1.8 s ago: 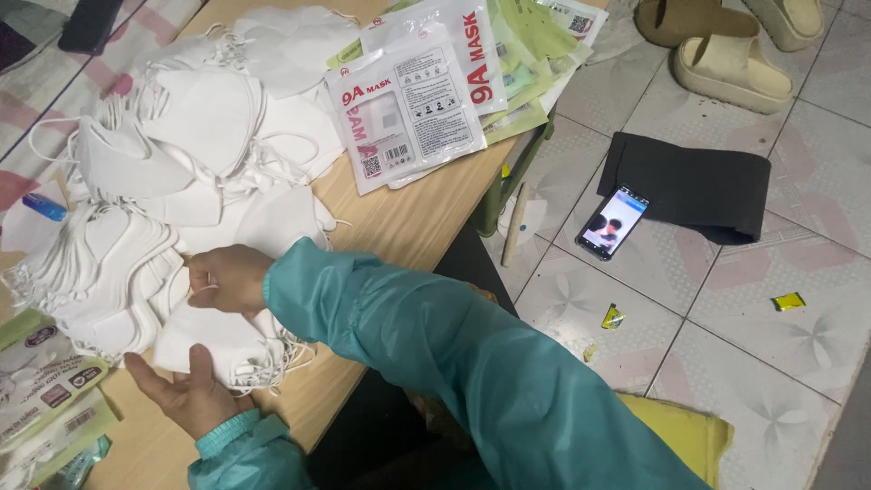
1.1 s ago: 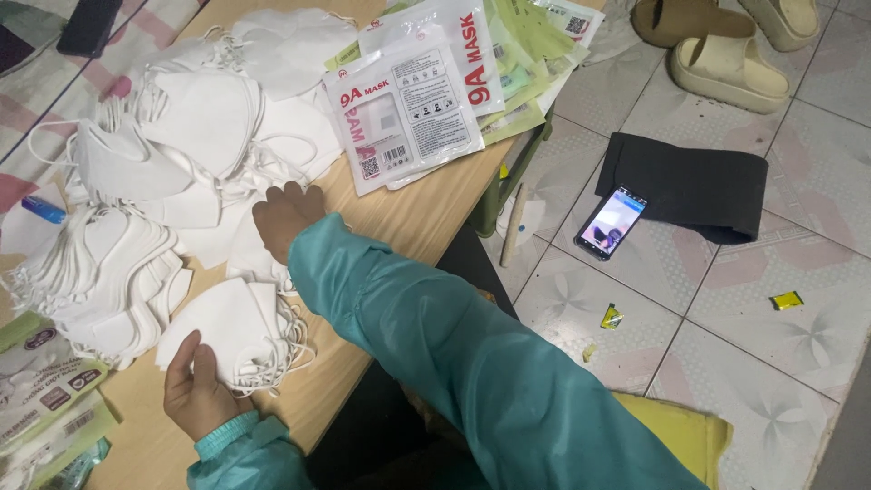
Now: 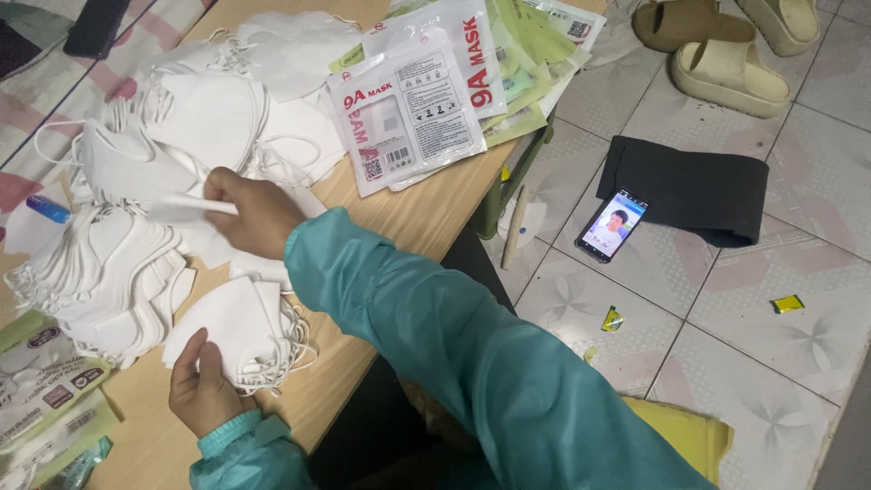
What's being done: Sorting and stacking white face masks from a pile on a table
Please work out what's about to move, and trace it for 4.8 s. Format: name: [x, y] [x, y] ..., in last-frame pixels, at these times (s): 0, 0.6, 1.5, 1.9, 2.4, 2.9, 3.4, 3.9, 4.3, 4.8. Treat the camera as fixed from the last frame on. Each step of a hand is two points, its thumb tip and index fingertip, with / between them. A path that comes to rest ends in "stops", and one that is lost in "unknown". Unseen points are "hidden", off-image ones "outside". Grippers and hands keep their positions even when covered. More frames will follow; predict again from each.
white folded mask: [193, 208] [207, 324] [208, 318] [206, 320] hidden hidden hidden hidden hidden hidden
white folded mask: hidden [279, 218] [259, 241] [200, 215] [184, 301] [188, 297] [194, 303] [223, 320] stops
white folded mask: hidden hidden hidden hidden hidden hidden hidden [258, 236] [252, 232] [203, 241]
left hand: [207, 351]/[200, 334] [193, 351]/[203, 358] [184, 353]/[184, 362] [198, 356]/[167, 350] [143, 371]/[179, 332] [171, 358]/[183, 349] [161, 360]/[131, 360] [218, 354]/[208, 335] [225, 347]/[217, 330] [192, 341]/[210, 325]
right hand: [213, 219]/[214, 203] [198, 294]/[194, 258] [289, 230]/[278, 188] [247, 233]/[231, 218] [200, 260]/[198, 240] [221, 211]/[210, 208] [219, 250]/[209, 248] [291, 237]/[292, 201] [284, 216]/[273, 198] [243, 188]/[242, 183]

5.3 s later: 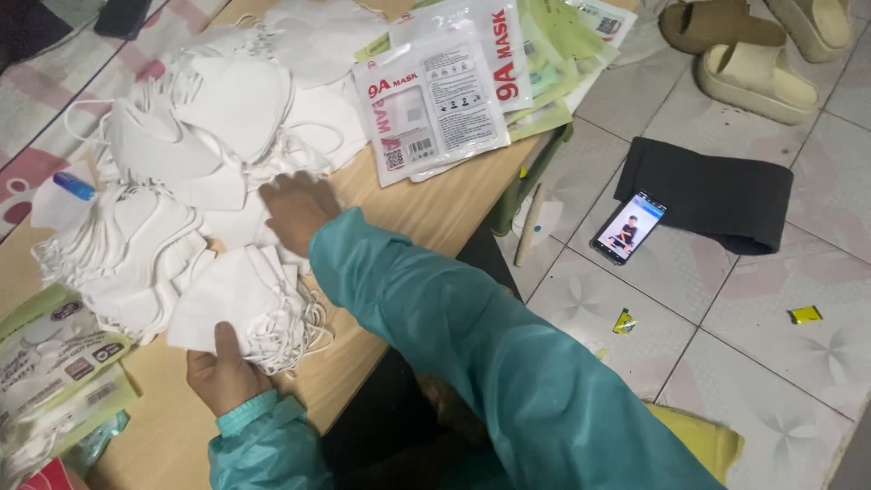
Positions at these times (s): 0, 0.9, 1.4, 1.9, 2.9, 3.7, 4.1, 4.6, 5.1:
white folded mask: [220, 302] [239, 298] hidden hidden hidden hidden hidden hidden hidden
white folded mask: [248, 222] [234, 196] [219, 309] [230, 301] hidden hidden hidden hidden hidden
white folded mask: hidden hidden [296, 210] [273, 219] [192, 293] [224, 307] [238, 301] [238, 301] hidden
white folded mask: hidden hidden hidden hidden [291, 207] [273, 219] [280, 215] [236, 196] [222, 306]
left hand: [219, 332]/[212, 318] [235, 327]/[228, 311] [217, 331]/[219, 318] [227, 328]/[218, 313] [167, 348]/[186, 348] [224, 336]/[170, 323] [233, 332]/[213, 310] [237, 331]/[220, 310] [212, 332]/[212, 318]
right hand: [275, 222]/[268, 194] [258, 176]/[253, 166] [227, 271]/[221, 263] [296, 231]/[300, 194] [225, 253]/[221, 230] [307, 224]/[304, 199] [295, 210]/[301, 192] [263, 183]/[257, 178] [231, 272]/[235, 265]

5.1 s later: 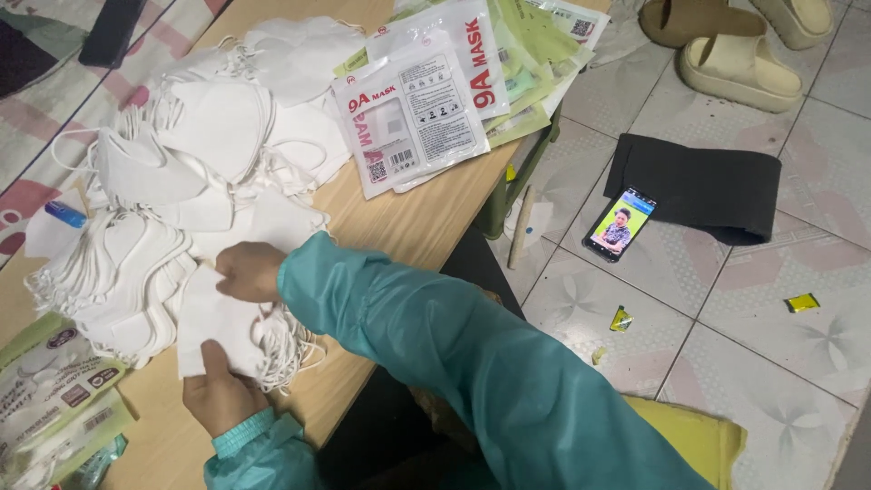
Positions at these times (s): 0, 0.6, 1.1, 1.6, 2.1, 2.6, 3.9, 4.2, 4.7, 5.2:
white folded mask: [283, 220] [263, 234] [205, 187] [214, 323] [229, 316] [230, 318] hidden hidden hidden hidden
white folded mask: hidden hidden hidden [270, 226] [270, 226] [265, 234] [191, 236] [207, 329] [215, 327] [217, 325]
left hand: [206, 350]/[206, 335] [225, 350]/[161, 344] [223, 343]/[220, 331] [205, 352]/[201, 334] [221, 344]/[205, 359] [231, 346]/[217, 330] [189, 350]/[219, 331] [199, 356]/[202, 339] [208, 355]/[205, 337] [211, 353]/[209, 334]
right hand: [224, 288]/[228, 281] [302, 234]/[294, 209] [242, 189]/[242, 182] [217, 284]/[257, 294] [297, 228]/[290, 214] [303, 230]/[295, 210] [235, 231]/[232, 209] [220, 313]/[232, 314] [302, 239]/[294, 224] [291, 230]/[288, 208]

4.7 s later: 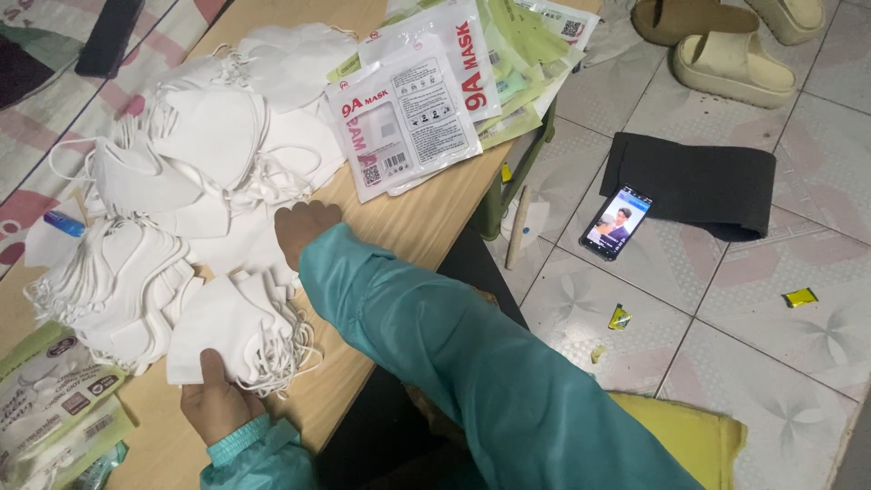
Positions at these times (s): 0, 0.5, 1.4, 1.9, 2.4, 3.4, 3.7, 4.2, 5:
stack of white masks: [256, 327] [256, 327] [256, 327] [256, 327] [256, 327] [244, 317] [267, 277] [203, 274] [328, 223]
white folded mask: [256, 242] [259, 238] [210, 309] [206, 314] [192, 325] hidden hidden hidden hidden
white folded mask: hidden hidden [280, 224] [271, 236] [246, 223] [69, 426] [128, 386] [239, 328] [236, 330]
left hand: [207, 359]/[204, 341] [210, 356]/[207, 338] [186, 349]/[209, 337] [202, 348]/[188, 337] [201, 360]/[171, 351] [70, 471]/[86, 457] [132, 415]/[121, 389] [224, 347]/[220, 342] [207, 357]/[203, 345]
right hand: [300, 242]/[292, 226] [289, 232]/[286, 211] [227, 280]/[228, 269] [308, 226]/[301, 213] [269, 210]/[265, 197] [242, 392]/[179, 351] [271, 329]/[241, 318] [259, 224]/[264, 198] [243, 213]/[219, 168]

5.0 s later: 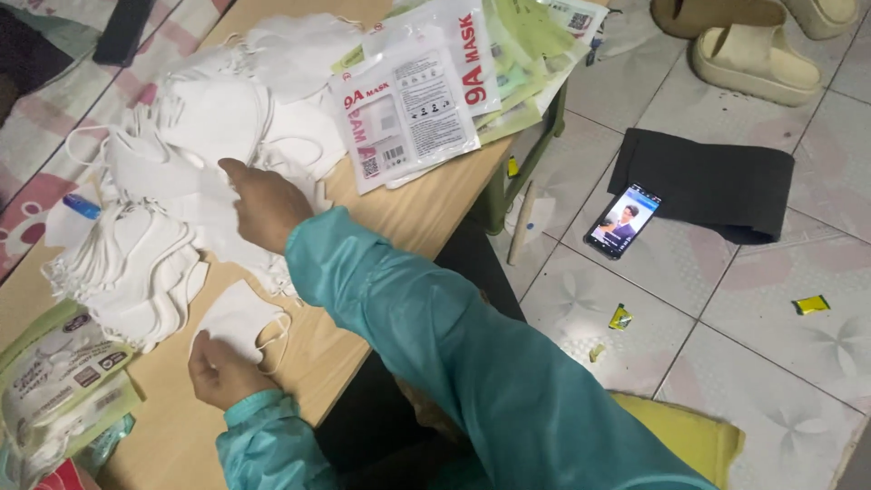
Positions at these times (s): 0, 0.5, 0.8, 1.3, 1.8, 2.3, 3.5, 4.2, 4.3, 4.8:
white folded mask: [225, 211] [223, 326] [233, 346] hidden hidden hidden hidden hidden hidden hidden
white folded mask: hidden [278, 222] [200, 292] [232, 317] [245, 324] [255, 335] hidden hidden hidden hidden
white folded mask: hidden hidden hidden [276, 220] [261, 228] [205, 265] [249, 325] hidden hidden hidden
white folded mask: hidden hidden hidden hidden hidden hidden [230, 221] [246, 321] stops
white folded mask: hidden hidden hidden hidden hidden hidden hidden [287, 218] [287, 218] [259, 233]
left hand: [209, 345]/[207, 333] [174, 371]/[197, 347] [181, 364]/[208, 348] [205, 337]/[209, 324] [229, 357]/[203, 344] [200, 367]/[221, 346] [219, 357]/[215, 338] [171, 386]/[205, 344] [181, 373]/[213, 342] [239, 349]/[225, 334]
right hand: [245, 208]/[223, 164] [243, 293]/[239, 283] [232, 266]/[227, 263] [253, 286]/[251, 286] [301, 215]/[294, 208] [245, 243]/[231, 242] [269, 232]/[255, 217] [247, 287]/[220, 274] [251, 272]/[243, 244] [287, 231]/[279, 223]

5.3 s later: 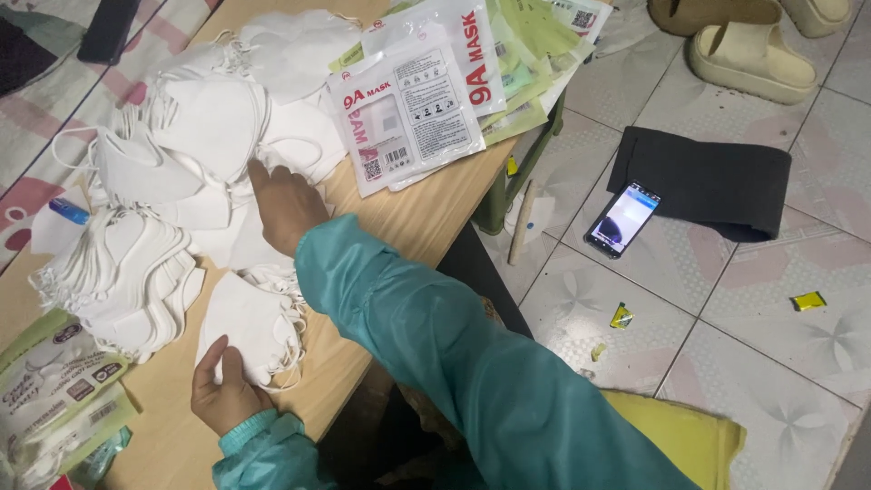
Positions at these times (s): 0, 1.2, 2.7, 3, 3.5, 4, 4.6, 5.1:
white folded mask: [252, 231] [218, 341] [225, 333] [229, 333] hidden hidden hidden hidden
white folded mask: hidden hidden [249, 237] [182, 238] [217, 344] [208, 341] [231, 321] [233, 360]
white folded mask: hidden hidden hidden hidden [258, 237] [258, 237] [242, 232] [170, 311]
left hand: [230, 354]/[221, 342] [204, 365]/[216, 356] [226, 364]/[164, 364] [211, 359]/[215, 349] [200, 368]/[209, 355] [189, 375]/[198, 367] [218, 351]/[181, 350] [158, 403]/[205, 346]
right hand: [284, 211]/[256, 163] [224, 295]/[197, 289] [282, 229]/[274, 229] [217, 229]/[217, 222] [204, 307]/[206, 287] [276, 254]/[273, 251] [277, 235]/[274, 233] [211, 317]/[188, 312]

